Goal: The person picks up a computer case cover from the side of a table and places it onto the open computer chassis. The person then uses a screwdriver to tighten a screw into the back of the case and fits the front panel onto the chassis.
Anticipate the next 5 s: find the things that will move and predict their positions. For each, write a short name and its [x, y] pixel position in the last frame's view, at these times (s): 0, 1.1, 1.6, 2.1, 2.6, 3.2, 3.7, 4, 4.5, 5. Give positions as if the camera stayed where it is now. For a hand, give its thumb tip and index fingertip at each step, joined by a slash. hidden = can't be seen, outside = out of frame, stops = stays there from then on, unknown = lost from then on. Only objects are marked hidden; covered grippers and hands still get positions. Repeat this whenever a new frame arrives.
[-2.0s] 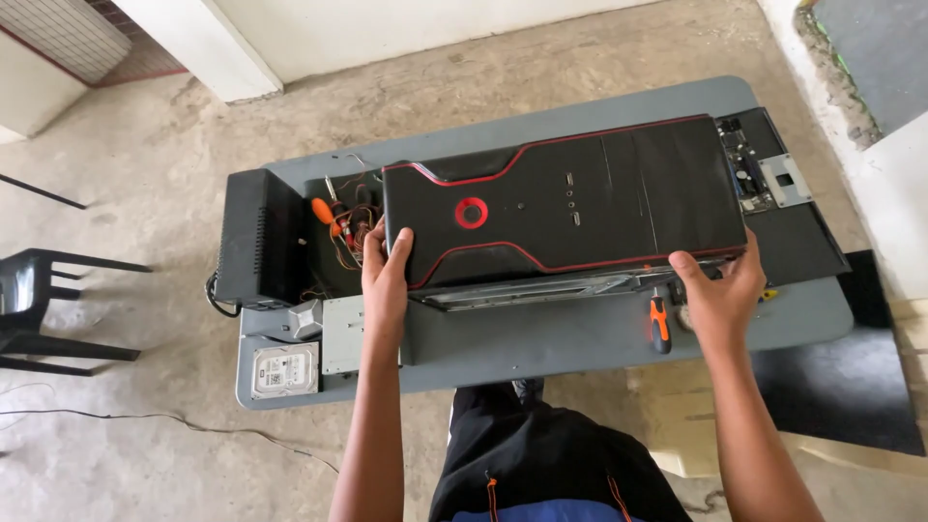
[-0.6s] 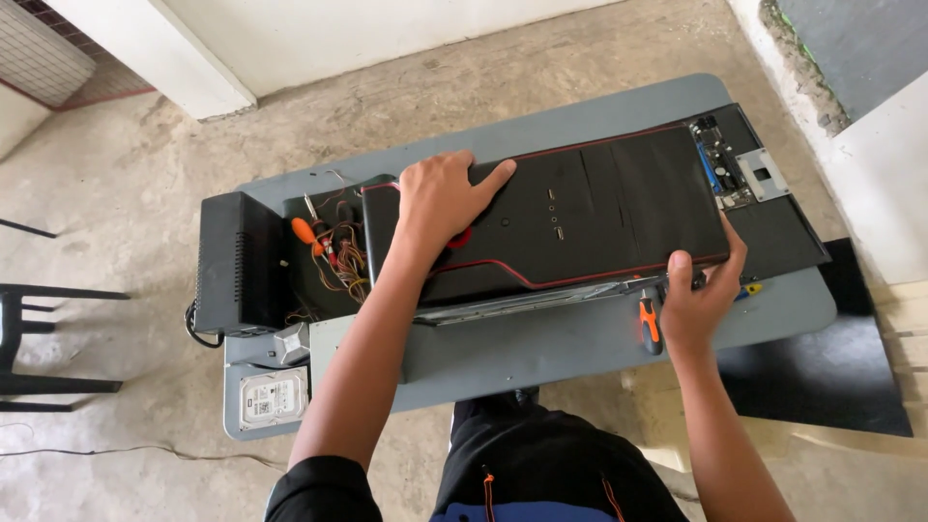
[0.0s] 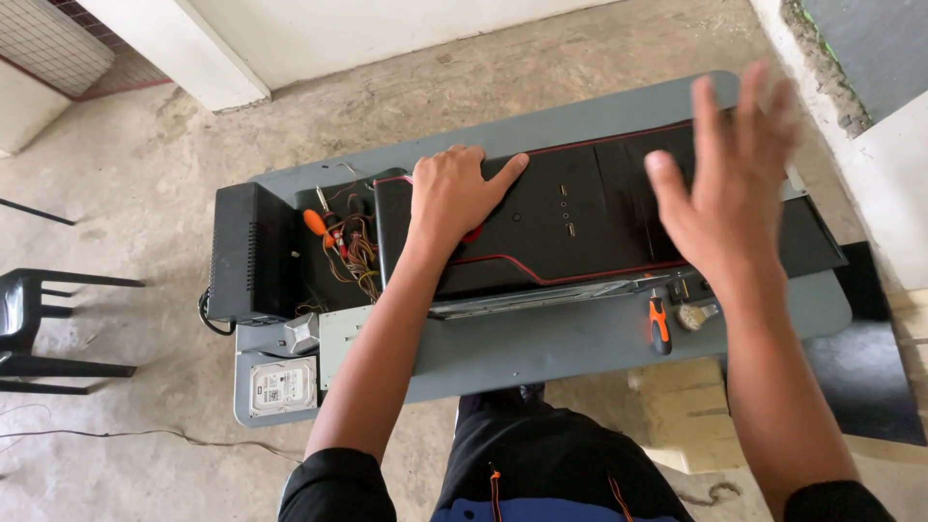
black and red front panel: [558, 213] [559, 216] [560, 215] [558, 213] [558, 217] [561, 201] [539, 155] [529, 146] [505, 142] [508, 149]
open metal computer chassis: [544, 299] [544, 299] [544, 299] [544, 299] [550, 300] [546, 292] [529, 273] [529, 259] [519, 247] [524, 243]
left hand: [523, 158]/[468, 189] [522, 161]/[480, 182] [519, 162]/[482, 178] [433, 160]/[426, 157] [425, 351]/[370, 286] [424, 299]/[374, 224] [380, 227]/[371, 158] [392, 196]/[383, 151] [407, 189]/[397, 184] [419, 188]/[414, 194]
right hand: [655, 152]/[706, 75] [599, 161]/[618, 130] [600, 160]/[618, 130] [659, 127]/[653, 118] [691, 306]/[710, 264] [659, 273]/[739, 195] [655, 206]/[709, 123] [632, 172]/[672, 117] [593, 139]/[617, 129] [582, 139]/[620, 154]

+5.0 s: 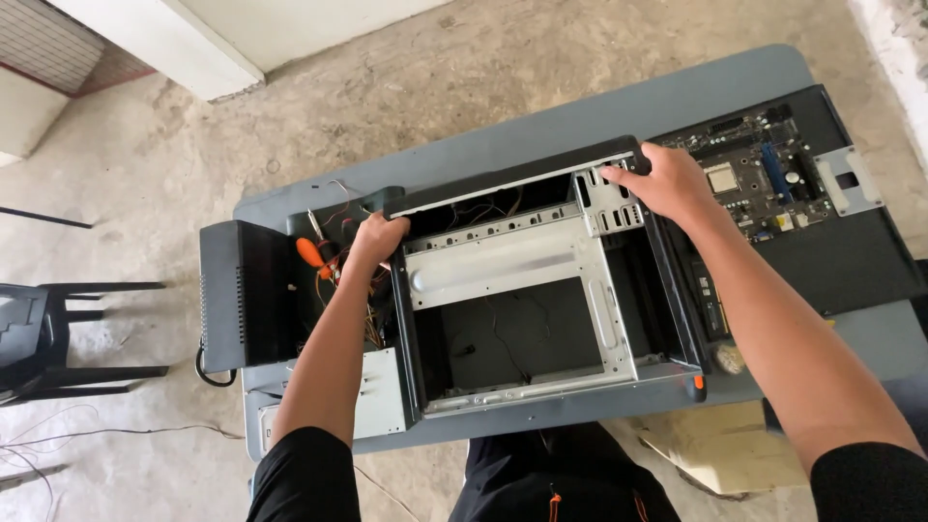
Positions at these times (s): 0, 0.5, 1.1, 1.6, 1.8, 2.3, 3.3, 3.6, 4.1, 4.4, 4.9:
orange and black screwdriver: [699, 386] [699, 386] [697, 379] [709, 391] [721, 406] [718, 406] [724, 427] [793, 455] outside stops
small screw: hidden hidden hidden hidden hidden hidden hidden hidden [547, 418] [538, 414] [526, 413]
left hand: [413, 232]/[409, 232] [404, 226]/[384, 233] [314, 412]/[313, 401] [338, 412]/[327, 396] [296, 466]/[306, 460] [360, 435]/[363, 436] [353, 467]/[347, 465] [487, 466]/[486, 449] [521, 419]/[533, 404] [517, 417]/[528, 401] [510, 414]/[523, 410]
right hand: [603, 169]/[650, 184] [654, 199]/[676, 186] [678, 360]/[691, 360] [722, 378]/[711, 357] [736, 405]/[718, 376] [731, 400]/[715, 374] [733, 420]/[718, 398] [797, 419]/[795, 387] outside/[637, 494] outside/[638, 499] outside/[635, 501]

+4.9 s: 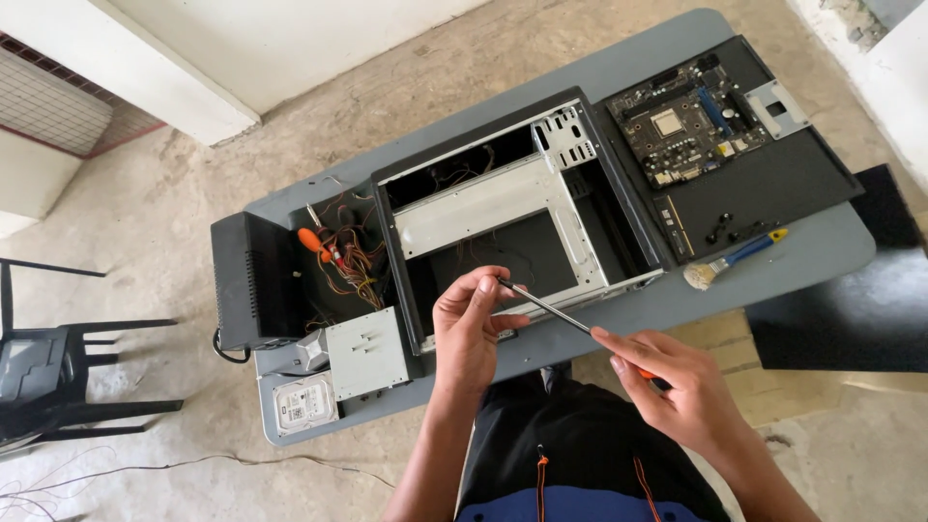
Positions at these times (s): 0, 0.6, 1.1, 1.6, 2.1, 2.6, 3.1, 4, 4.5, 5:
orange and black screwdriver: [605, 339] [600, 355] [594, 357] [596, 351] [601, 372] [627, 288] [620, 198] [607, 177] [607, 178] [601, 185]
small screw: [503, 281] [509, 279] [505, 278] [502, 269] [510, 263] hidden hidden hidden hidden hidden
left hand: [490, 283]/[501, 281] [499, 277]/[510, 278] [495, 274]/[505, 269] [496, 270]/[509, 260] [505, 273]/[524, 259] [529, 229]/[534, 218] [559, 144]/[526, 97] [564, 135]/[534, 105] stops
right hand: [617, 363]/[600, 330] [616, 378]/[590, 337] [600, 379]/[581, 346] [591, 374]/[589, 336] [610, 375]/[577, 357] [631, 298]/[617, 269] [614, 211]/[609, 186] [608, 187]/[601, 168] [606, 182]/[603, 161] [586, 191]/[610, 181]

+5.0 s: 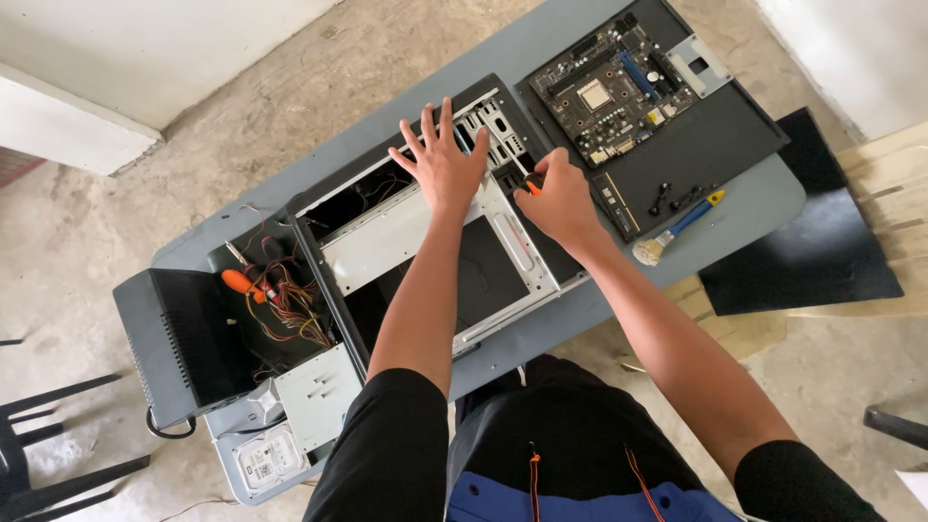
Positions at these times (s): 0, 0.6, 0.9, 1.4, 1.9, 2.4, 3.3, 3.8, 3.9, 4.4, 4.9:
right hand: [517, 191]/[540, 177] [513, 190]/[528, 188] [523, 187]/[521, 172] [523, 187]/[522, 171] [524, 187]/[522, 172] [522, 186]/[521, 170] [520, 187]/[519, 172] [522, 186]/[520, 170] [522, 182]/[521, 169] [529, 196]/[530, 172] [532, 197]/[531, 174]

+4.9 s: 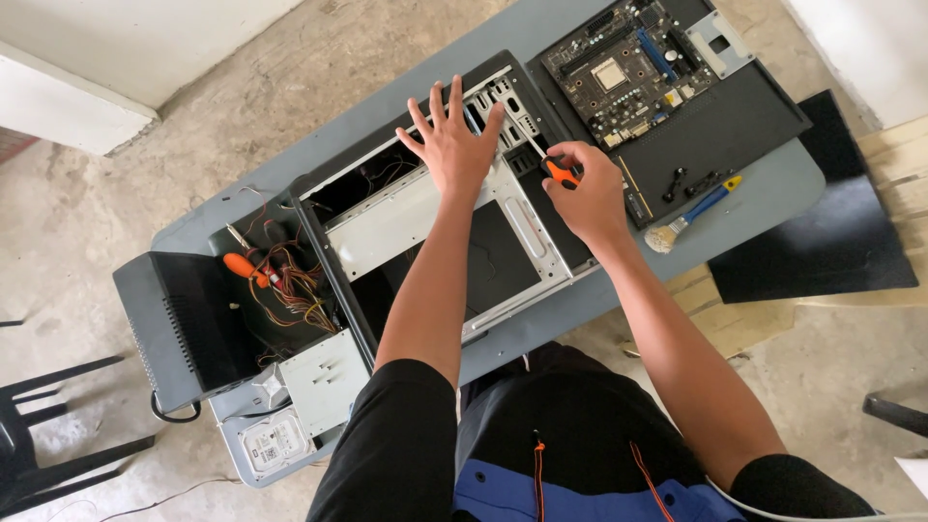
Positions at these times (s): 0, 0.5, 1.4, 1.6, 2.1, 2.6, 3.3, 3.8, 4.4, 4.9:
right hand: [547, 180]/[547, 156] [547, 176]/[548, 153] [548, 175]/[560, 163] [548, 175]/[559, 163] [551, 176]/[559, 167] [552, 154]/[550, 165] [557, 160]/[551, 161] [558, 162]/[552, 163] stops

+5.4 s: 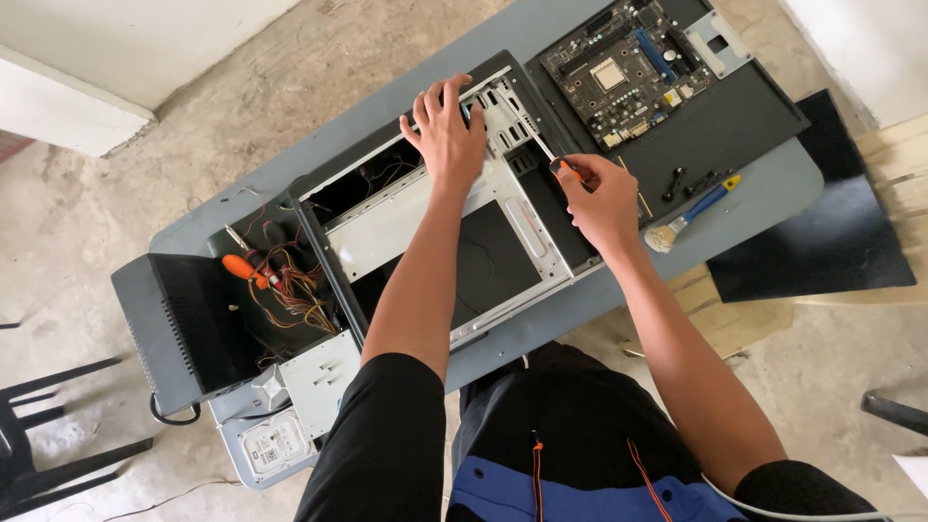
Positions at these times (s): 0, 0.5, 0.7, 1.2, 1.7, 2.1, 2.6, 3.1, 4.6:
orange and black screwdriver: [564, 168] [562, 176] [567, 174] [573, 164] [586, 124] [579, 101] [589, 147] [583, 162] [547, 165]
left hand: [473, 109]/[470, 85] [480, 107]/[483, 104] [480, 110]/[482, 107] [483, 111]/[482, 107] [483, 112]/[483, 108] [485, 110]/[484, 106] [484, 108]/[466, 73] [483, 106]/[473, 79] [482, 106]/[472, 80]
right hand: [564, 167]/[557, 165] [567, 176]/[557, 174] [568, 174]/[563, 171] [575, 166]/[567, 161] [590, 135]/[579, 114] [591, 89]/[624, 119] [599, 145]/[587, 142] [581, 168]/[585, 150] [554, 159]/[549, 177]

